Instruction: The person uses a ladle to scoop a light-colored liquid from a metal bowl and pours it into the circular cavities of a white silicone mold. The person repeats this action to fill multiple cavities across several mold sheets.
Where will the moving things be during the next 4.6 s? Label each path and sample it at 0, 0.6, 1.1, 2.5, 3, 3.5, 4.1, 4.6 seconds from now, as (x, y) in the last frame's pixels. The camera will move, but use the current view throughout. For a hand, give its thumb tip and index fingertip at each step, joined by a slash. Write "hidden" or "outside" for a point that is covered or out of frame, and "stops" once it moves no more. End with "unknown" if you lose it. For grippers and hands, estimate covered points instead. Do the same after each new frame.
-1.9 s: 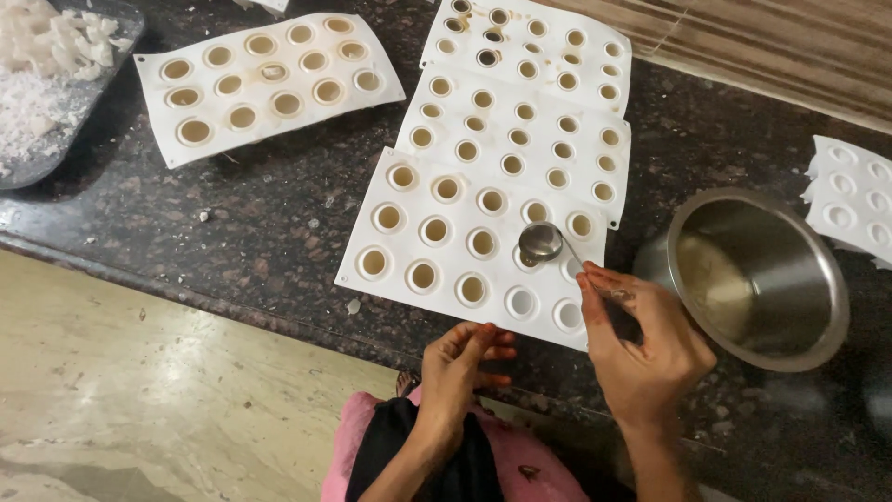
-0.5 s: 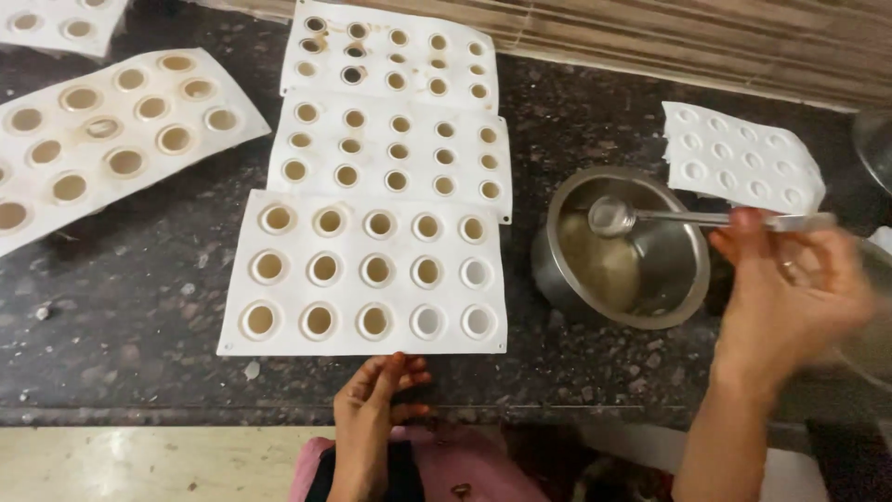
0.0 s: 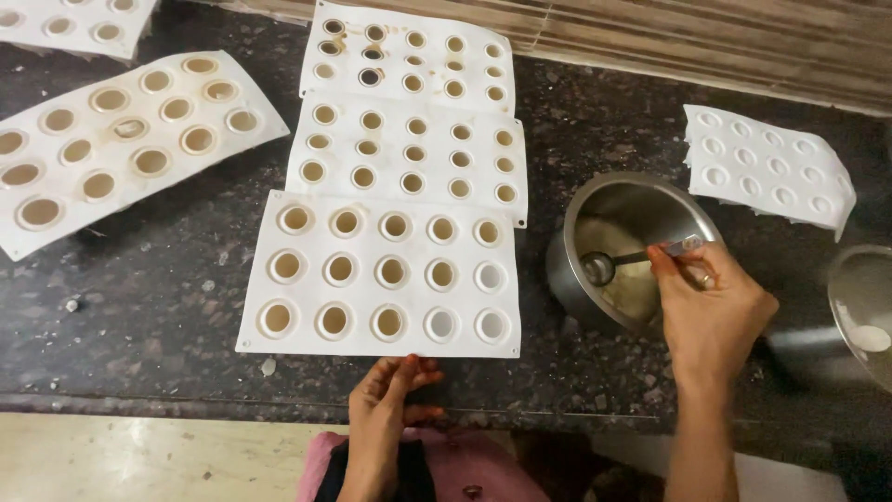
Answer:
small steel ladle: (636, 258) (701, 254) (705, 214) (537, 242) (524, 254) (519, 272) (509, 290) (686, 213)
right hand: (657, 252)/(671, 239) (760, 242)/(775, 237) (799, 185)/(802, 183) (563, 236)/(574, 231) (552, 264)/(563, 254) (538, 305)/(550, 304) (515, 354)/(515, 344) (738, 225)/(753, 230)

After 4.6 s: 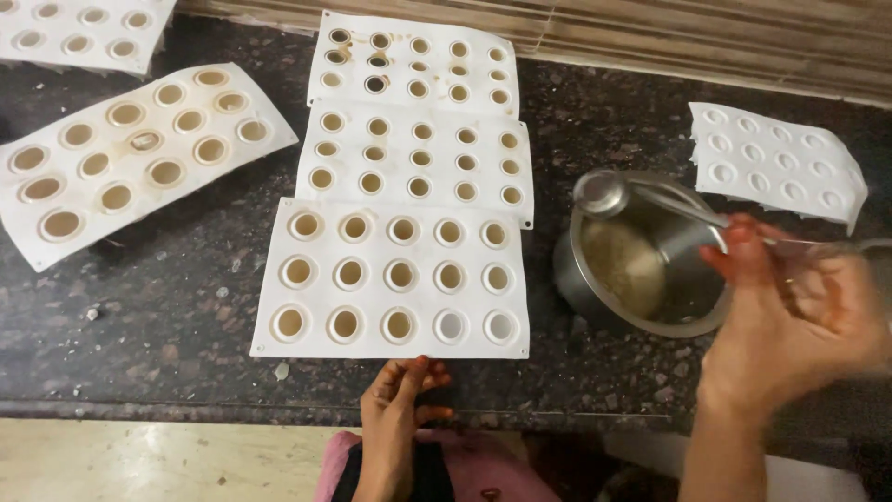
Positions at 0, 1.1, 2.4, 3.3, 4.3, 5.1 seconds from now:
small steel ladle: (690, 212) (679, 252) (562, 239) (546, 254) (525, 287) (614, 240)
right hand: (743, 224)/(758, 229) (738, 242)/(746, 235) (598, 227)/(607, 223) (567, 268)/(579, 260) (538, 344)/(543, 336) (670, 255)/(684, 252)

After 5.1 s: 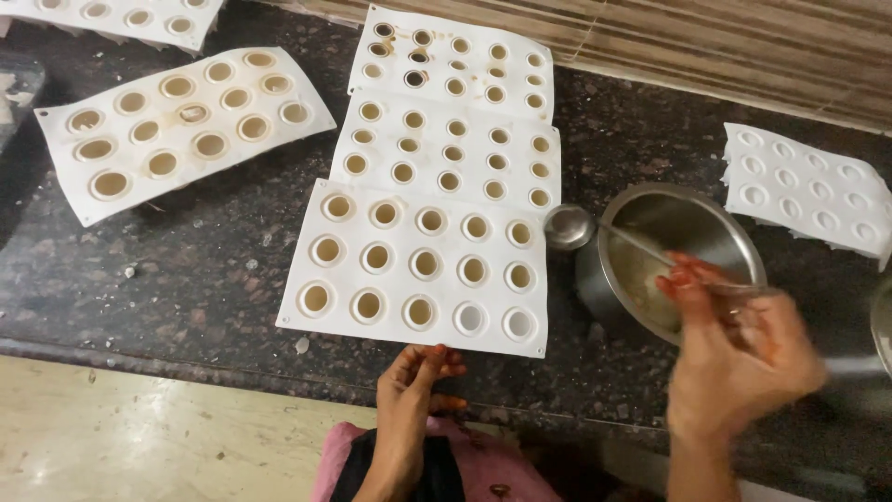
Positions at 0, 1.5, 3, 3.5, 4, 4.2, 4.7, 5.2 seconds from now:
small steel ladle: (644, 248) (749, 270) (588, 248) (601, 256) (594, 296) (587, 306) (575, 316) (565, 338)
right hand: (700, 267)/(715, 266) (830, 263)/(838, 255) (622, 241)/(634, 240) (646, 243)/(654, 241) (630, 297)/(641, 291) (621, 315)/(631, 309) (599, 333)/(614, 320) (577, 382)/(591, 385)

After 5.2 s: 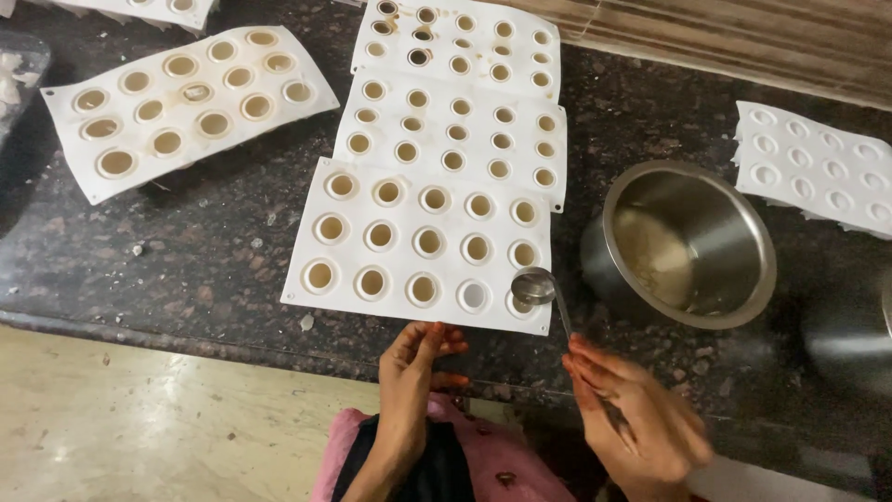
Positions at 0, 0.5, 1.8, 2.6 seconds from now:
small steel ladle: (563, 314) (564, 317) (660, 215) (749, 229)
right hand: (575, 359)/(589, 361) (577, 369)/(588, 364) (674, 207)/(688, 209) (824, 214)/(833, 211)

